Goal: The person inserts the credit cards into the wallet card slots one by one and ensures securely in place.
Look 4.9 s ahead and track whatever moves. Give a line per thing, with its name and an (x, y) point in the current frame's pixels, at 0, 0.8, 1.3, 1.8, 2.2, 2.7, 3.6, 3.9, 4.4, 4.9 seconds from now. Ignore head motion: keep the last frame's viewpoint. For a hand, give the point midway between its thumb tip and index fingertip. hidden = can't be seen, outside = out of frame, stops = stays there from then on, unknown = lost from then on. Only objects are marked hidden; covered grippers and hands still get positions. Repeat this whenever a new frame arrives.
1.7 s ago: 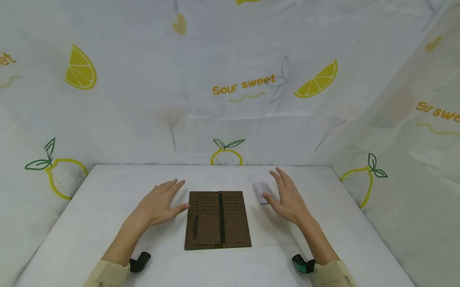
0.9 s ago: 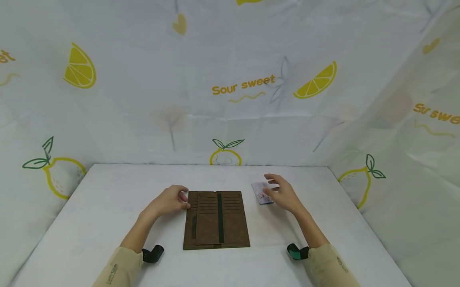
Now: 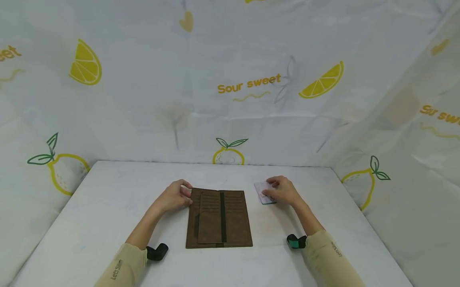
pale pink patterned card: (265, 193) (264, 190) (248, 190) (239, 193) (236, 198) (236, 201) (235, 205) (234, 207) stops
right hand: (271, 188) (272, 182) (259, 182) (250, 186) (248, 190) (246, 194) (245, 202) (245, 205) (246, 210) (249, 202)

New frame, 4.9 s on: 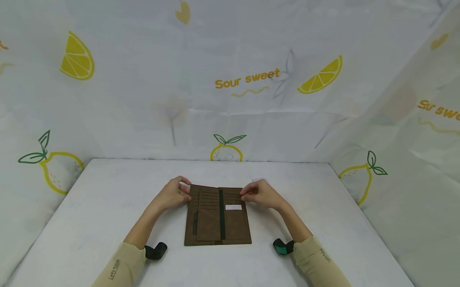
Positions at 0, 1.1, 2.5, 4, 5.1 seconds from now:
pale pink patterned card: hidden (263, 189) (265, 187) (226, 185) (210, 196)
right hand: (247, 199) (269, 183) (272, 183) (239, 177) (222, 187)

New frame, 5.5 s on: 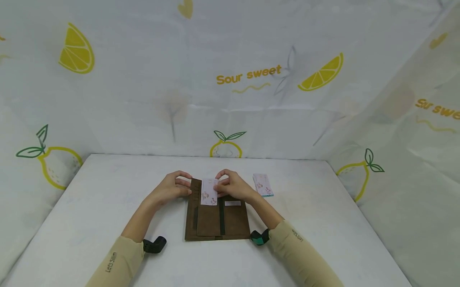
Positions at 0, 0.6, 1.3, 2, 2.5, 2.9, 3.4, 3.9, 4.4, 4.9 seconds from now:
pale pink patterned card: (209, 192) (208, 194) (208, 199) stops
pale pink patterned card: (263, 185) (263, 185) (263, 185) (263, 185) (263, 185) (263, 185) (263, 184) (264, 183) (260, 181) (241, 184)
right hand: (220, 184) (220, 188) (220, 196) (221, 202) (227, 190) (257, 174) (271, 176) (270, 178) (269, 173) (251, 176)

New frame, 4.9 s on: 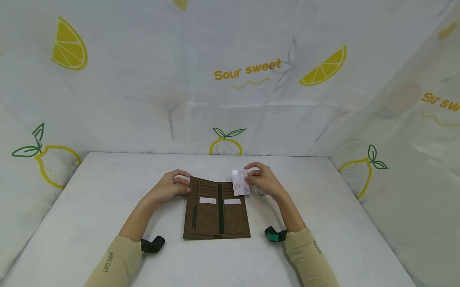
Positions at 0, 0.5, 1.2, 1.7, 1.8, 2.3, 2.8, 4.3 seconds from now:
pale pink patterned card: (241, 183) (236, 185) (232, 188) (231, 191) (231, 191) (232, 194) stops
right hand: (251, 173) (246, 177) (243, 182) (242, 188) (242, 188) (243, 192) (244, 196) (269, 178)

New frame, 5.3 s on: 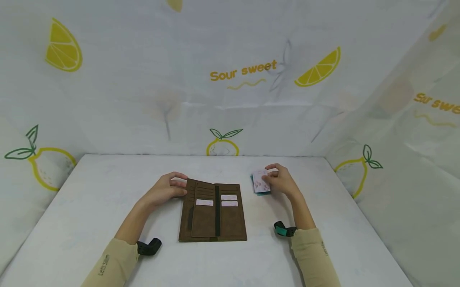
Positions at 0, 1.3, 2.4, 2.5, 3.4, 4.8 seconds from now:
pale pink patterned card: (261, 181) (213, 185) (205, 190) (205, 191) (205, 194) (205, 196)
right hand: (269, 173) (223, 177) (217, 186) (217, 187) (217, 194) (215, 198)

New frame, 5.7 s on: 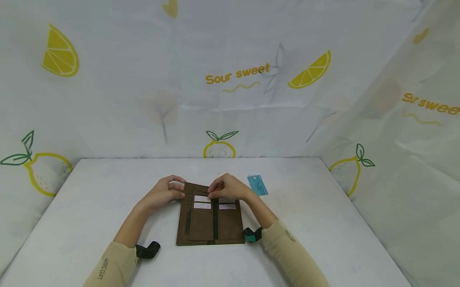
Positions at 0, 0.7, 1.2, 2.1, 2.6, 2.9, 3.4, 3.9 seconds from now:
blue card: (257, 185) (257, 185) (258, 185) (259, 185) (258, 181) (246, 178) (232, 183) (227, 184)
right hand: (214, 197) (262, 177) (262, 182) (266, 181) (265, 172) (257, 170) (241, 175) (237, 178)

